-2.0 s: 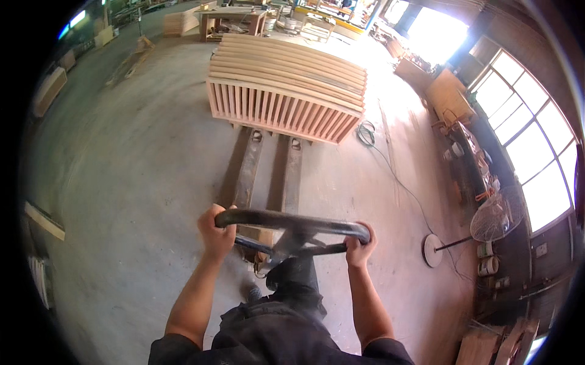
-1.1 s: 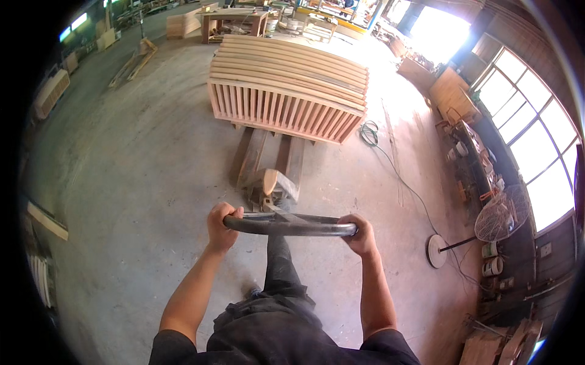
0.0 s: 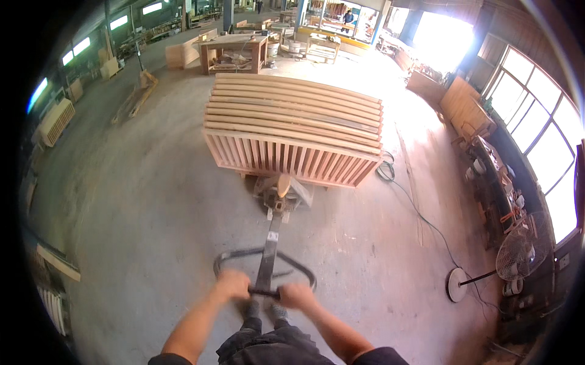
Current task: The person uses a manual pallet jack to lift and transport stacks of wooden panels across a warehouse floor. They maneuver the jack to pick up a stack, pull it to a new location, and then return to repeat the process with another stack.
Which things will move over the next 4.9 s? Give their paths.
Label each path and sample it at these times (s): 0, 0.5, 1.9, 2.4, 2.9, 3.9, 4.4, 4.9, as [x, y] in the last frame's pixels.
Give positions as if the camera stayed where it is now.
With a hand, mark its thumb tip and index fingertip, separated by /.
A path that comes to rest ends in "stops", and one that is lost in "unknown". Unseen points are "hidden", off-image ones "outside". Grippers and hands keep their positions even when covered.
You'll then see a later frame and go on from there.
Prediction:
manual pallet jack with black handle: [278, 210] [263, 213] [274, 227] [271, 232] [274, 232] [259, 228] [261, 227] [266, 230]
stack of slatted wooden panels: [292, 130] [274, 125] [286, 139] [285, 140] [287, 135] [272, 137] [270, 135] [275, 135]
left hand: [244, 297]/[242, 291] [252, 276]/[243, 267] [255, 271]/[245, 267] [243, 309]/[240, 303] [246, 333]/[244, 326] [253, 277]/[246, 271] [247, 318]/[246, 310] [247, 332]/[245, 325]
right hand: [277, 300]/[282, 296] [296, 278]/[300, 271] [298, 271]/[303, 265] [292, 312]/[294, 308] [288, 333]/[289, 331] [296, 282]/[300, 276] [291, 318]/[293, 314] [289, 332]/[290, 329]

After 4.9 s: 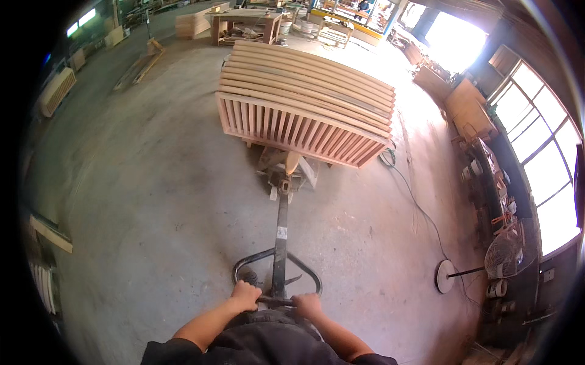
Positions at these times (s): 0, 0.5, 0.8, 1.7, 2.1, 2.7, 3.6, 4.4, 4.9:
manual pallet jack with black handle: [284, 196] [294, 196] [291, 198] [292, 196] [286, 199] [281, 199] [268, 223] [293, 246] [300, 263]
stack of slatted wooden panels: [305, 103] [314, 113] [316, 111] [311, 114] [310, 106] [295, 99] [275, 120] [328, 143] [341, 151]
left hand: [256, 300]/[254, 293] [272, 248]/[262, 244] [253, 301]/[249, 293] [267, 252]/[259, 244] [254, 303]/[251, 295] [265, 275]/[264, 269] [244, 278]/[246, 272] [257, 323]/[255, 317] [265, 343]/[264, 337]
right hand: [297, 302]/[298, 299] [311, 254]/[316, 251] [295, 304]/[296, 301] [306, 259]/[312, 253] [293, 303]/[296, 301] [298, 288]/[305, 278] [281, 289]/[291, 281] [303, 329]/[305, 322] [310, 344]/[313, 338]

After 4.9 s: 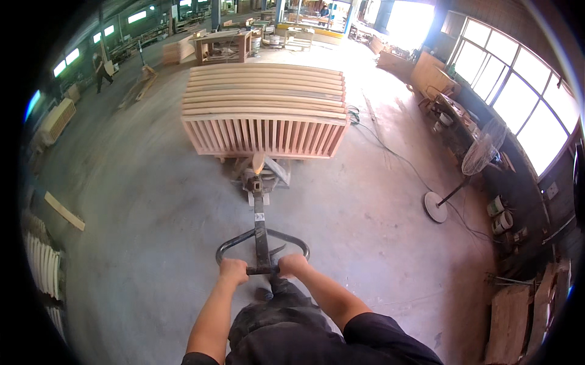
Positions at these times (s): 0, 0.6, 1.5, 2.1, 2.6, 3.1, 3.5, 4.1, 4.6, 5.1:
manual pallet jack with black handle: [258, 196] [291, 205] [348, 252] [342, 278] [360, 284] [396, 283] [405, 282] [395, 246] [386, 211] [383, 177]
stack of slatted wooden panels: [264, 110] [303, 107] [340, 151] [319, 181] [338, 182] [387, 199] [397, 214] [374, 208] [358, 186] [362, 163]
left hand: [243, 275]/[243, 272] [305, 306]/[297, 302] [349, 276]/[344, 274] [388, 297]/[387, 292] [386, 268]/[380, 272] [366, 248]/[362, 257] [374, 235]/[368, 245] [385, 205]/[381, 208] [383, 185]/[381, 186] [368, 166]/[367, 168]
right hand: [283, 274]/[287, 270] [338, 289]/[338, 287] [411, 216]/[415, 219] [451, 276]/[453, 283] [424, 346]/[433, 337] [421, 327]/[428, 320] [428, 301]/[432, 298] [428, 236]/[429, 236] [417, 199]/[418, 200] [396, 161]/[397, 161]

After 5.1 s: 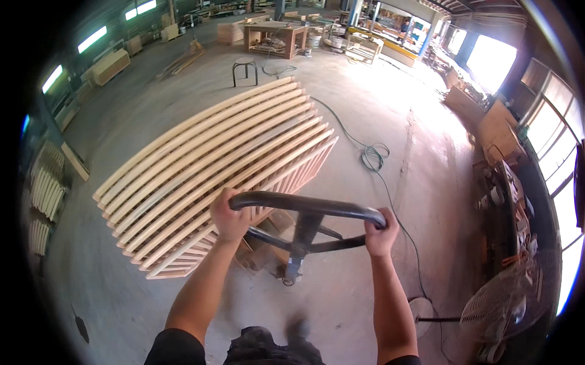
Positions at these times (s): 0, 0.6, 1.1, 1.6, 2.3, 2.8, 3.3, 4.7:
manual pallet jack with black handle: [291, 251] [309, 198] [301, 173] [300, 155] [284, 123] [252, 115] [223, 113] [155, 105]
stack of slatted wooden panels: [218, 176] [255, 152] [251, 138] [266, 120] [251, 103] [223, 96] [201, 91] [145, 86]
left hand: [247, 197]/[241, 200] [253, 183]/[252, 185] [251, 164]/[248, 164] [243, 155]/[242, 159] [242, 115]/[239, 119] [214, 111]/[211, 114] [169, 126]/[164, 132] [110, 121]/[107, 125]
right hand: [371, 220]/[375, 220] [343, 160]/[345, 158] [320, 127]/[322, 126] [302, 120]/[302, 119] [279, 85]/[280, 84] [245, 80]/[246, 79] [211, 85]/[210, 84] [148, 84]/[148, 84]

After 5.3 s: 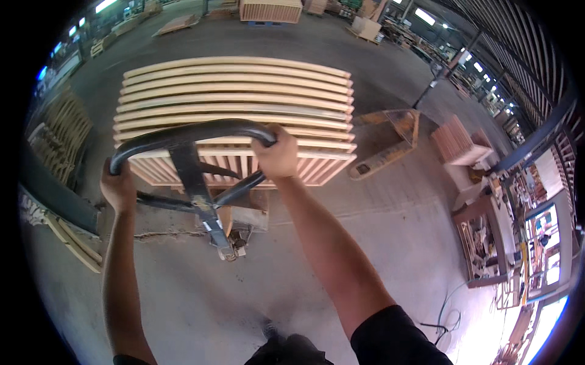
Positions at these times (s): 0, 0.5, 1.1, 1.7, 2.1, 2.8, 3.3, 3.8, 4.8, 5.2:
manual pallet jack with black handle: [219, 214] [189, 154] [165, 116] [161, 86] [185, 78] [203, 61] [238, 51] [269, 49] [303, 43] [305, 42]
stack of slatted wooden panels: [236, 120] [213, 81] [190, 67] [186, 49] [221, 43] [224, 36] [254, 30] [274, 29] [299, 29] [295, 28]
left hand: [120, 157]/[117, 158] [123, 121]/[121, 126] [131, 84]/[129, 87] [143, 61]/[141, 62] [163, 53]/[160, 55] [211, 40]/[210, 40] [244, 33]/[242, 35] [279, 31]/[278, 32] [300, 30]/[298, 30] [304, 30]/[302, 31]
right hand: [252, 138]/[259, 132] [228, 89]/[234, 88] [212, 65]/[216, 66] [207, 54]/[211, 54] [215, 54]/[220, 54] [244, 47]/[246, 49] [279, 41]/[281, 43] [312, 43]/[313, 45] [333, 40]/[334, 41] [333, 39]/[333, 41]

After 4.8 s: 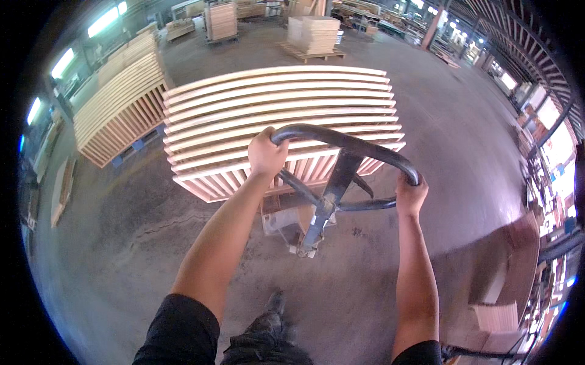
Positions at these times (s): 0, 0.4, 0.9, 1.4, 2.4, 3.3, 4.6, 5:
manual pallet jack with black handle: [313, 217] [315, 165] [356, 126] [401, 105] [448, 109] [433, 75] [375, 46] [362, 42]
stack of slatted wooden panels: [282, 130] [270, 96] [316, 74] [369, 56] [432, 66] [413, 39] [359, 18] [347, 16]
left hand: [288, 134]/[282, 137] [300, 102]/[296, 105] [321, 80]/[316, 81] [363, 71]/[362, 75] [417, 72]/[410, 73] [415, 54]/[412, 54] [334, 22]/[327, 26] [318, 18]/[313, 23]
right hand: [405, 168]/[406, 173] [394, 130]/[395, 136] [400, 98]/[401, 103] [410, 74]/[408, 75] [450, 79]/[446, 80] [422, 49]/[419, 51] [376, 27]/[372, 28] [363, 20]/[362, 23]

